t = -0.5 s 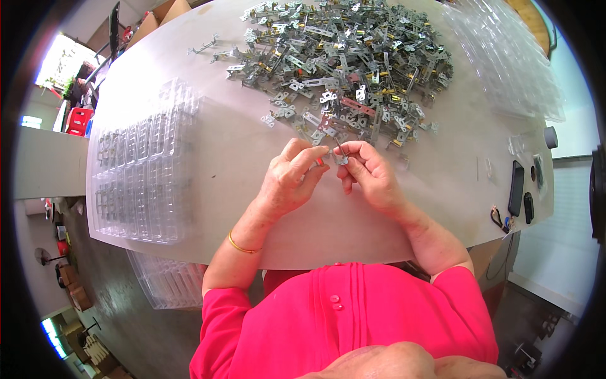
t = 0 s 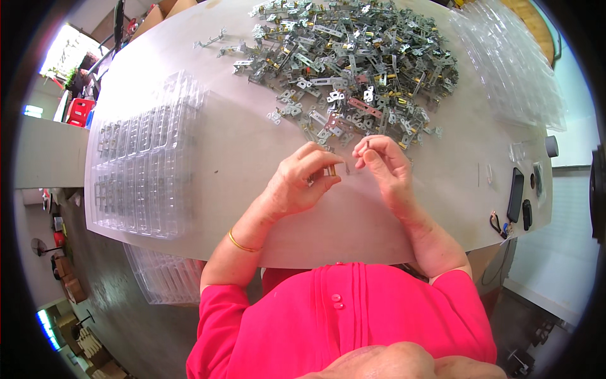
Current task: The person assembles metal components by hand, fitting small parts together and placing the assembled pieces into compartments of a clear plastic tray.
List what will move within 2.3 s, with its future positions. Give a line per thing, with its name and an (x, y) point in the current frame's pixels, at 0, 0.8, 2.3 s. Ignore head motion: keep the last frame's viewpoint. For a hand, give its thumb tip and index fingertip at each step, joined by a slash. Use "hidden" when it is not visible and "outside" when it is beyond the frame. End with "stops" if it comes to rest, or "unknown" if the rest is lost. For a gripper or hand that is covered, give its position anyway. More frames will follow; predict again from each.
small silver metal bracket: (365, 152) (358, 140) (337, 163)
bunch of silver metal brackets: (322, 172) (331, 155) (318, 165)
left hand: (334, 182)/(340, 163) (316, 157)/(324, 133) (332, 168)/(323, 168)
right hand: (365, 152)/(360, 152) (382, 142)/(376, 139) (345, 171)/(345, 161)

